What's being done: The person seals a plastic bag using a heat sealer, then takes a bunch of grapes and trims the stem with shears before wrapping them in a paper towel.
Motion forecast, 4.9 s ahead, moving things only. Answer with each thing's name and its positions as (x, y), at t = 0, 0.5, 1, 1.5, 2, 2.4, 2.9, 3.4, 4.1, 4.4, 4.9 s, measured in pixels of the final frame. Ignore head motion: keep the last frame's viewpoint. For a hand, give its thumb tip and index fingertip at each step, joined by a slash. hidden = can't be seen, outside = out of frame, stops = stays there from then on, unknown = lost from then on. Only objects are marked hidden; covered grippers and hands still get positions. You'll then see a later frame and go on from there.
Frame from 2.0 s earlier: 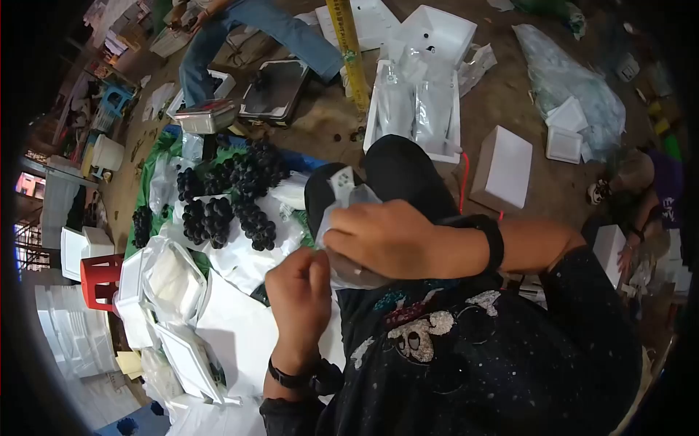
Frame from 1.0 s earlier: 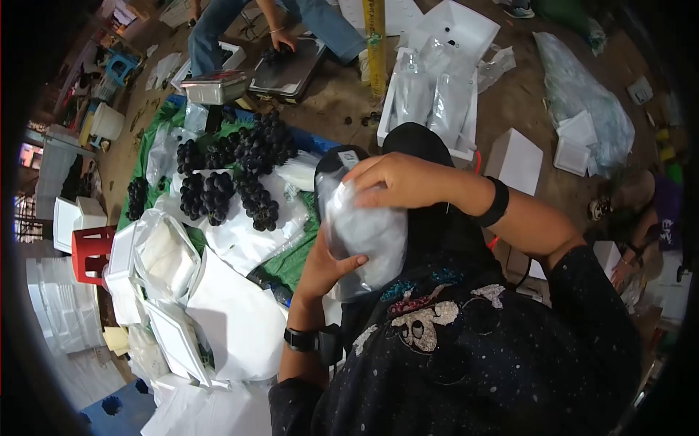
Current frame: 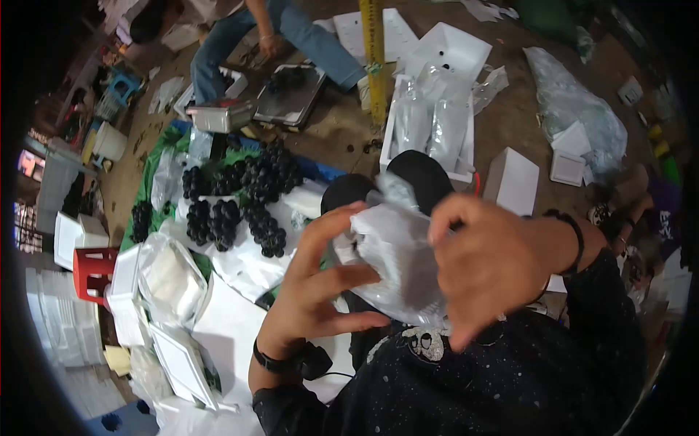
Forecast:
clear plastic bag with paper-wrapped grapes: (395, 259) (422, 274) (442, 267) (436, 261) (426, 244) (424, 243) (431, 251) (437, 256) (426, 249) (419, 251) (414, 252)
left hand: (383, 320)/(375, 279) (366, 306)/(367, 293) (389, 292)/(388, 278) (413, 277)/(407, 271) (418, 228)/(415, 224) (421, 254)/(391, 183) (427, 243)/(414, 196) (440, 246)/(434, 200) (425, 239)/(418, 203) (430, 236)/(419, 199) (424, 232)/(420, 210)
right hand: (454, 337)/(455, 318) (482, 304)/(483, 279) (499, 282)/(493, 269) (450, 265)/(435, 241) (427, 235)/(414, 213) (422, 228)/(408, 219) (420, 231)/(414, 225) (426, 234)/(415, 231) (424, 230)/(418, 223) (426, 243)/(420, 233) (430, 215)/(426, 194)

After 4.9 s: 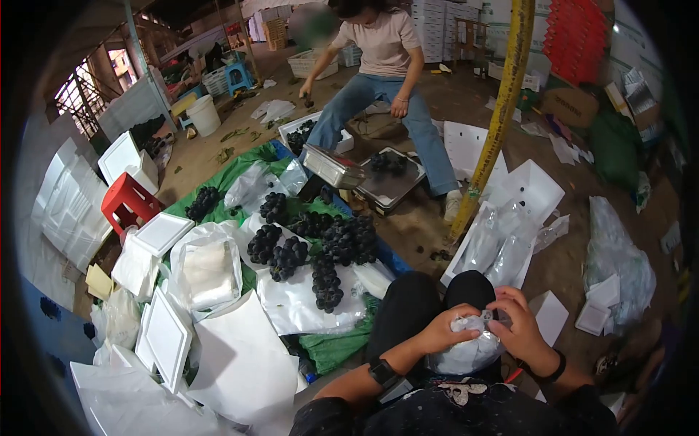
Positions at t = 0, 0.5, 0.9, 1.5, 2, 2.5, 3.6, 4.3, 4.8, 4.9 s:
clear plastic bag with paper-wrapped grapes: (465, 349) (465, 346) (465, 344) (464, 356) (442, 363) (431, 349) (443, 341) (479, 367) (448, 329) (460, 326)
white nozzle on red air hose: hidden hidden hidden (510, 316) (505, 306) (509, 299) (509, 299) (509, 299) (512, 295) (524, 287)
left hand: (477, 336)/(480, 319) (480, 326)/(483, 312) (486, 319)/(489, 312) (490, 342)/(492, 333) (461, 350)/(467, 339) (435, 337)/(444, 326) (445, 309)/(452, 304) (483, 355)/(483, 346) (442, 297)/(447, 292) (456, 299)/(463, 295)
right hand: (489, 325)/(493, 308) (492, 314)/(496, 314) (494, 341)/(503, 328) (494, 336)/(495, 336) (511, 294)/(504, 301) (470, 316)/(475, 319) (473, 324)/(478, 323) (516, 349)/(514, 345) (512, 302)/(513, 300) (522, 296)/(523, 296)

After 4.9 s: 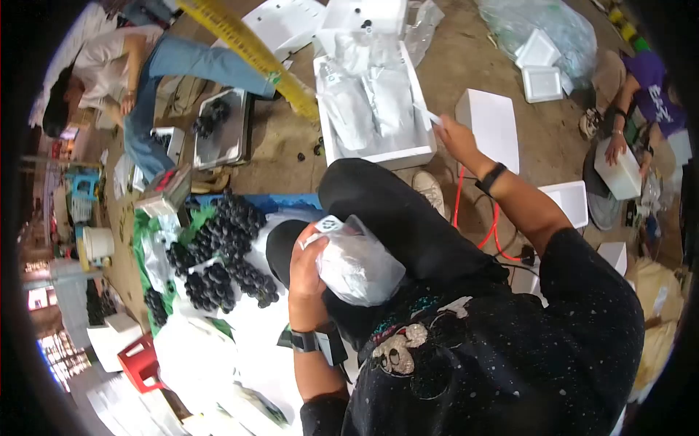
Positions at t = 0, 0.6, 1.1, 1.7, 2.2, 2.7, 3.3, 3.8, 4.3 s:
clear plastic bag with paper-wrapped grapes: (358, 263) (377, 301) (374, 273) (381, 280) (388, 274) (395, 275) (363, 275) (368, 288) (343, 301)
white nozzle on red air hose: (428, 114) (369, 241) (410, 234) (393, 226) (412, 223) (413, 223) (374, 208) (361, 257) (333, 273)
left hand: (324, 242)/(335, 221) (353, 314)/(329, 241) (385, 312)/(339, 249) (342, 289)/(308, 259) (351, 290)/(343, 277) (350, 292)/(350, 294) (318, 302)/(300, 284) (353, 259)/(345, 233) (337, 278)/(325, 228)
right hand: (433, 127)/(436, 125) (379, 254)/(385, 241) (407, 251)/(418, 246) (397, 246)/(392, 221) (407, 240)/(401, 220) (411, 238)/(402, 217) (382, 232)/(366, 201) (368, 271)/(343, 239) (343, 286)/(315, 246)

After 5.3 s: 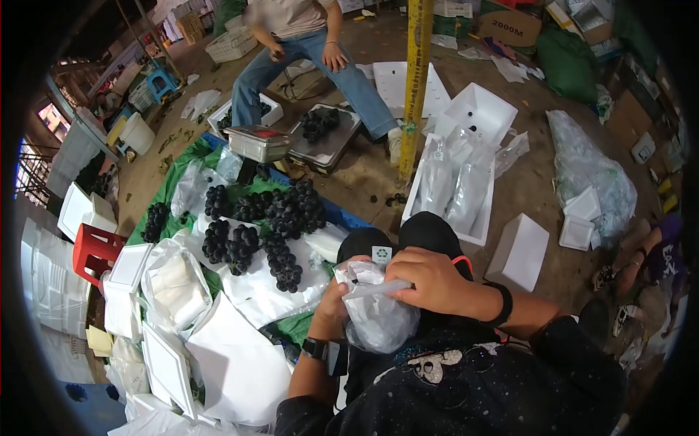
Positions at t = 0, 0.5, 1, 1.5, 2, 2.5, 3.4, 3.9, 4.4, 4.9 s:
clear plastic bag with paper-wrapped grapes: (379, 310) (407, 340) (390, 343) (393, 309) (431, 290) (426, 287) (435, 303) (431, 308) (433, 311) (432, 304)
white nozzle on red air hose: (379, 289) (430, 285) (408, 322) (424, 273) (451, 284) (460, 259) (493, 278) (457, 273) (460, 273) (469, 262)
left hand: (343, 286)/(365, 258) (398, 350)/(418, 326) (393, 344)/(394, 323) (404, 286)/(405, 273) (457, 254)/(455, 252) (437, 258)/(444, 250) (453, 284)/(459, 272) (446, 284)/(450, 273) (453, 282)/(450, 270) (447, 275)/(447, 247)
right hand: (394, 294)/(391, 281) (421, 297)/(429, 273) (414, 339)/(413, 310) (425, 288)/(432, 285) (455, 300)/(463, 280) (458, 268)/(458, 259) (473, 295)/(477, 292) (456, 286)/(458, 270) (461, 289)/(459, 277) (464, 274)/(469, 274)

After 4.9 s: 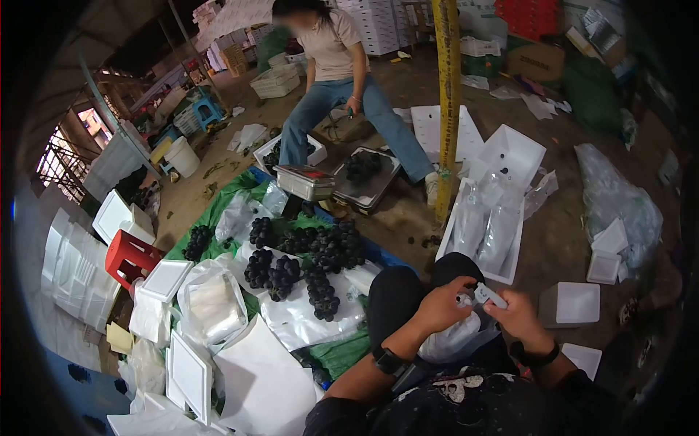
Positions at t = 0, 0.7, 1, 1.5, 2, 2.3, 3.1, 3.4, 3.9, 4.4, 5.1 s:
clear plastic bag with paper-wrapped grapes: (457, 334) (456, 330) (459, 331) (467, 329) (465, 329) (469, 327) (471, 322) (471, 324) (465, 324) stops
white nozzle on red air hose: (491, 295) (479, 288) (485, 296) (505, 284) (483, 291) (485, 294) (500, 293) (498, 294) (486, 290) (483, 294) (480, 296)
left hand: (471, 307)/(473, 283) (471, 302)/(471, 284) (474, 307)/(474, 299) (482, 308)/(476, 302) (473, 308)/(475, 298) (479, 302)/(484, 289) (474, 304)/(478, 297) (479, 297)/(479, 292) (480, 292)/(479, 289) (481, 293)/(480, 288) (471, 308)/(474, 279)
right hand: (487, 307)/(491, 307) (478, 300)/(482, 293) (485, 305)/(490, 301) (505, 296)/(505, 291) (486, 307)/(489, 298) (488, 302)/(492, 295) (509, 300)/(515, 293) (509, 296)/(510, 290) (496, 295)/(491, 285) (488, 301)/(496, 288) (484, 304)/(495, 295)

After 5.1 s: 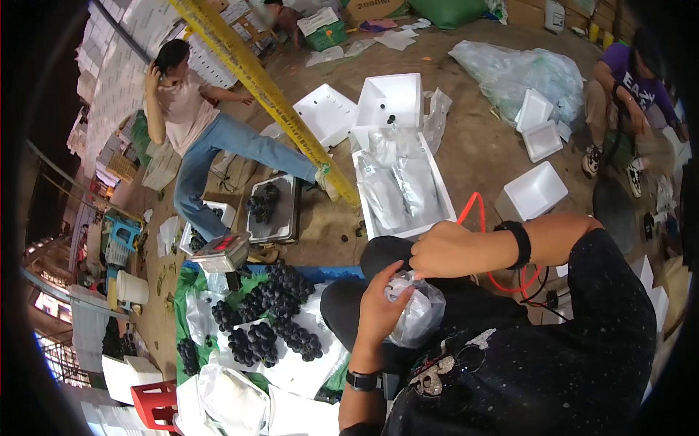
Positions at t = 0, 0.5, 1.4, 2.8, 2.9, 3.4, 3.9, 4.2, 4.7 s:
clear plastic bag with paper-wrapped grapes: (416, 311) (422, 312) (421, 311) (430, 315) (432, 315) (428, 310) (425, 313) (423, 316) (418, 315)
white nozzle on red air hose: (413, 275) (415, 279) (429, 273) (457, 273) (452, 272) (442, 269) (445, 267) (449, 271) (454, 272)
left hand: (411, 291)/(397, 262) (418, 284)/(411, 277) (413, 295)/(403, 271) (443, 276)/(439, 263) (439, 276)/(432, 257) (431, 273)/(425, 261) (430, 274)/(427, 264) (435, 281)/(430, 270) (429, 280)/(411, 257)
right hand: (422, 280)/(428, 264) (427, 280)/(427, 267) (440, 277)/(447, 259) (472, 275)/(473, 262) (467, 273)/(469, 260) (456, 272)/(455, 259) (458, 269)/(458, 257) (464, 273)/(466, 261) (467, 274)/(469, 263)

